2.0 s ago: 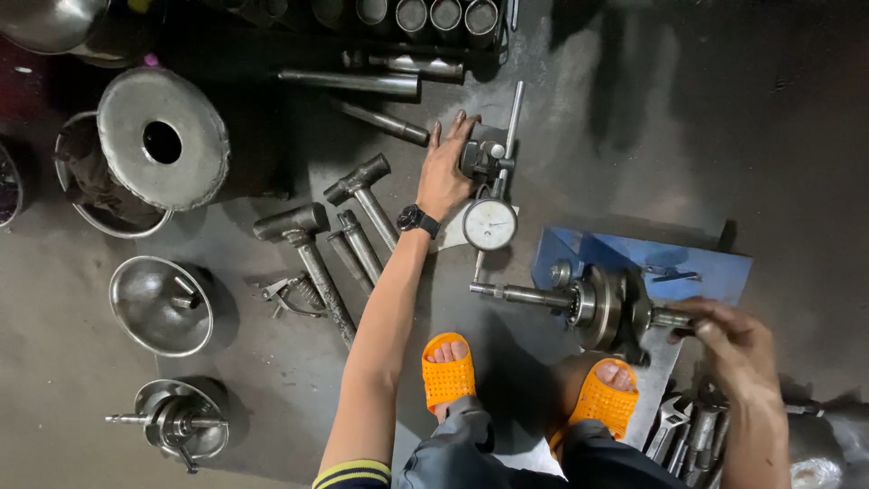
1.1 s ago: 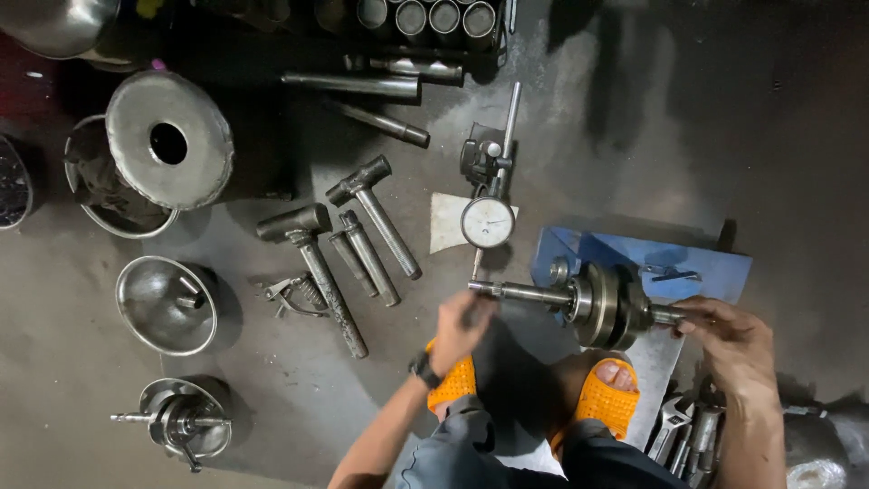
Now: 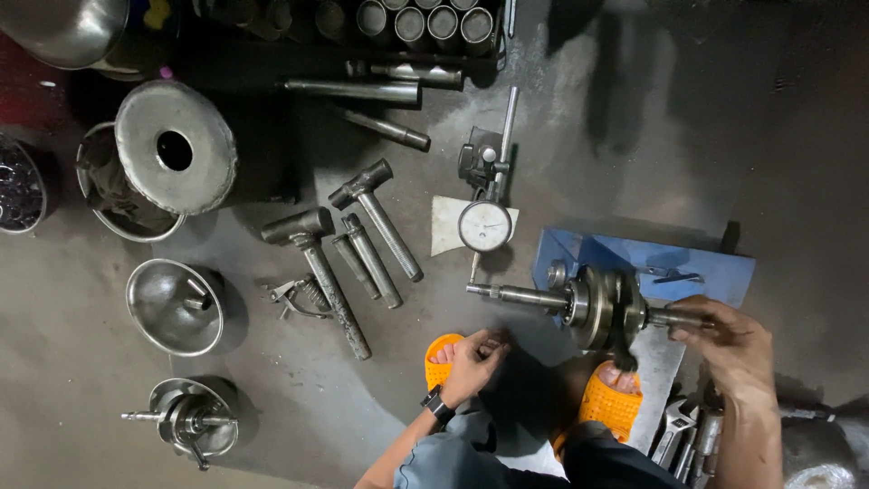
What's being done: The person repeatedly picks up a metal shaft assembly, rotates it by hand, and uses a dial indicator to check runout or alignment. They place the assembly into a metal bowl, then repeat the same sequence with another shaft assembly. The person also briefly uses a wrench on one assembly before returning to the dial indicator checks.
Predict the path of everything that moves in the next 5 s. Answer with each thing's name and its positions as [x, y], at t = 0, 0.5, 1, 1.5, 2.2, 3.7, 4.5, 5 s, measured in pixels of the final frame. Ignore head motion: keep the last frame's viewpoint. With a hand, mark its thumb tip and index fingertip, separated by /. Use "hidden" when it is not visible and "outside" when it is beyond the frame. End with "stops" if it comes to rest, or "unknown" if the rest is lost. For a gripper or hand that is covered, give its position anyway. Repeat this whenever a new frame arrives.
steel crankshaft with connecting rod: [606, 310] [607, 309] [606, 309] [605, 310] [607, 308] outside outside outside
left hand: [506, 346]/[508, 338] [507, 345]/[510, 336] [506, 344]/[511, 335] [507, 343]/[510, 334] [515, 325]/[518, 319] [817, 438]/[820, 451] [810, 411]/[804, 377] [808, 462]/[789, 447]
right hand: [671, 335]/[677, 310] [705, 313]/[680, 312] [677, 331]/[686, 311] [675, 335]/[685, 309] [702, 347]/[694, 282] outside/[805, 413] outside outside

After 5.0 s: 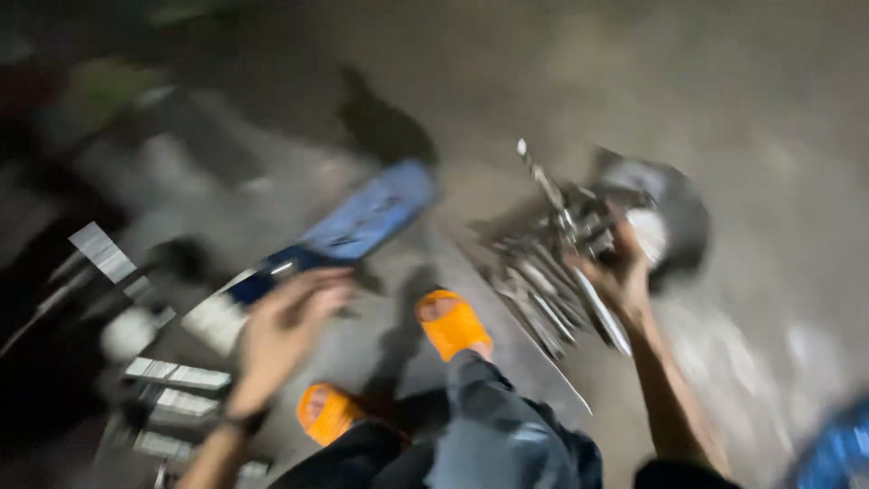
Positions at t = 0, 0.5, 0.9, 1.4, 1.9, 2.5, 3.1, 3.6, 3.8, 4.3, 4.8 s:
steel crankshaft with connecting rod: [587, 228] [230, 346] [250, 317] [245, 309] [328, 284] [321, 288] [274, 304] [235, 317] [235, 318] [154, 407] [205, 385]
left hand: [340, 289]/[346, 286] [185, 389]/[181, 365] [221, 351]/[223, 351] [214, 337]/[221, 338] [288, 359]/[283, 346] [287, 363]/[289, 350] [285, 362]/[284, 351] [218, 347]/[220, 333] [225, 340]/[233, 331] outside/[124, 462] [133, 363]/[173, 331]
right hand: [564, 258]/[599, 205] [289, 327]/[273, 311] [298, 290]/[284, 281] [287, 285]/[277, 277] [370, 232]/[385, 250] [370, 259]/[357, 239] [308, 286]/[287, 224] [138, 269]/[183, 277] [201, 360]/[176, 334] [182, 417]/[164, 416] [213, 365]/[224, 329]

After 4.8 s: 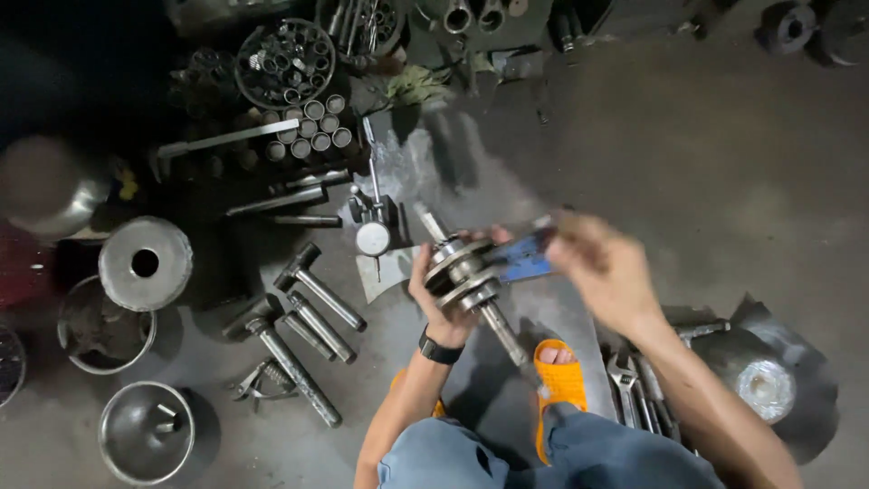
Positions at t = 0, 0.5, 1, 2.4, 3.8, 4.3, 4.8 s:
steel crankshaft with connecting rod: [462, 276] [472, 257] [471, 261] [473, 264] [475, 266] [473, 263] [466, 257]
left hand: [428, 236]/[468, 228] [432, 272]/[431, 266] [435, 277]/[435, 274] [448, 276]/[448, 275] [447, 279]/[447, 270] [447, 276]/[434, 252] [432, 272]/[423, 248]
right hand: [550, 245]/[550, 231] [523, 257]/[520, 240] [515, 256]/[511, 245] [546, 261]/[544, 241] [552, 251]/[554, 249] [542, 263]/[541, 234] [519, 215]/[518, 217]

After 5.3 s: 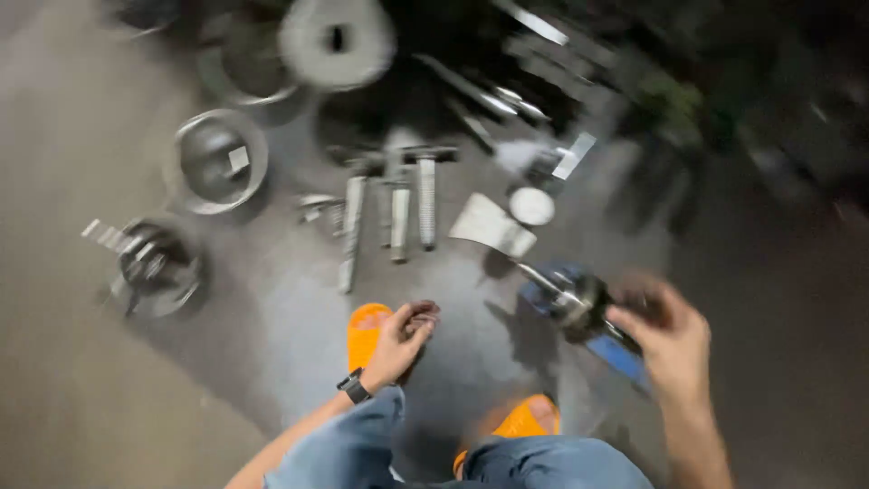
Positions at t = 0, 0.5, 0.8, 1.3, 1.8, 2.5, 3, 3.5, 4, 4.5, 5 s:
steel crankshaft with connecting rod: [581, 307] [545, 369] [262, 378] outside outside outside outside [18, 342] [20, 336] [67, 331] [40, 327]
small steel piston pin: [239, 159] [239, 159] [239, 159] [239, 159] [139, 194] [114, 264] [123, 273] [129, 273] [139, 273] [160, 274] [144, 270]
left hand: [433, 322]/[432, 302] [298, 319]/[305, 311] [278, 285]/[348, 289] [49, 340]/[82, 299] [52, 334]/[84, 298] [62, 342]/[95, 311] [43, 362]/[99, 323] [86, 351]/[117, 317] [98, 342]/[112, 312] [129, 344]/[141, 316] [133, 333]/[146, 302]
right hand: [604, 311]/[624, 289] [596, 362]/[582, 356] [291, 409]/[304, 415] [219, 149]/[231, 146] [128, 194]/[127, 195] [104, 270]/[101, 256] [113, 274]/[110, 265] [116, 275]/[116, 267] [128, 276]/[130, 269] [147, 279]/[144, 270] [113, 264]/[124, 268]

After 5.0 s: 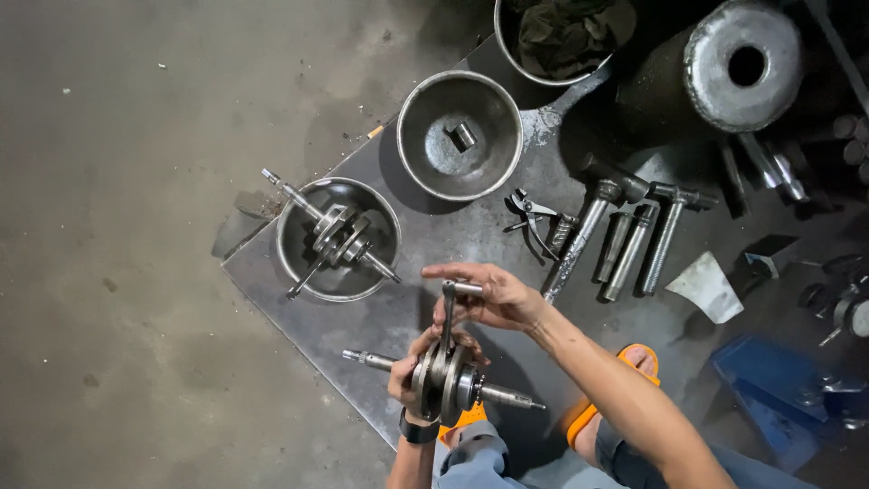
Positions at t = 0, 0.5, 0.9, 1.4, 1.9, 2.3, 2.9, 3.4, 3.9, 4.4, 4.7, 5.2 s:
steel crankshaft with connecting rod: [445, 382] [455, 386] [448, 383] [448, 379] [447, 382] [463, 367] [467, 135] [471, 126] [465, 137] stops
steel crankshaft with connecting rod: [341, 235] [341, 235] [341, 235] [341, 235] [341, 235] [341, 235] [341, 235] [341, 235] [335, 231] [524, 304] outside outside
small steel piston pin: [464, 288] [455, 300] [458, 293] [450, 291] [458, 295] [487, 294] [486, 106] [410, 189] stops
left hand: [414, 360]/[441, 324] [427, 362]/[456, 337] [416, 365]/[440, 334] [419, 362]/[441, 331] [416, 362]/[440, 333] [433, 338]/[471, 320] [390, 369]/[390, 354] [294, 292]/[273, 286] [261, 302]/[258, 277] [442, 336]/[448, 325] [546, 366]/[553, 363] [850, 426]/[860, 418]
right hand: [488, 291]/[423, 274] [460, 337]/[432, 311] [474, 316]/[429, 298] [461, 314]/[423, 288] [465, 309]/[430, 296] [459, 342]/[456, 320] [461, 122]/[469, 117] [426, 168]/[427, 170] [303, 265]/[285, 265] [561, 321]/[555, 317] outside outside

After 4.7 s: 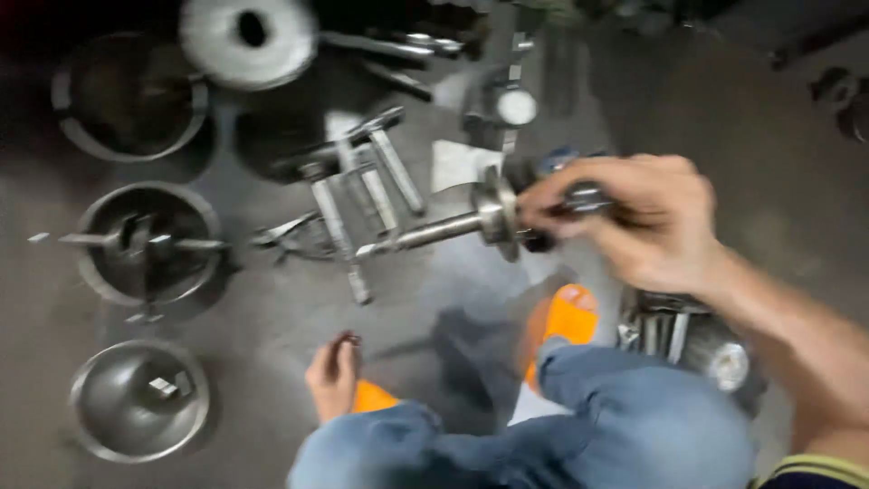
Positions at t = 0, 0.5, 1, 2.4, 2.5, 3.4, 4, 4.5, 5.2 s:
steel crankshaft with connecting rod: [513, 213] [677, 192] [595, 179] [574, 205] [575, 204] [573, 220] [574, 222] stops
left hand: [345, 347]/[352, 338] [541, 199]/[541, 188] [558, 175]/[557, 178] [518, 218]/[519, 218] [518, 218]/[519, 220] [513, 216]/[515, 219] [511, 214]/[512, 218] [496, 122]/[477, 69] [488, 110]/[475, 72]
right hand: [550, 221]/[538, 208] [784, 158]/[735, 160] [676, 112]/[649, 121] [639, 195]/[635, 181] [636, 199]/[636, 179] [637, 196]/[632, 198] [638, 195]/[631, 207] [638, 208]/[624, 186] [638, 194]/[631, 200]

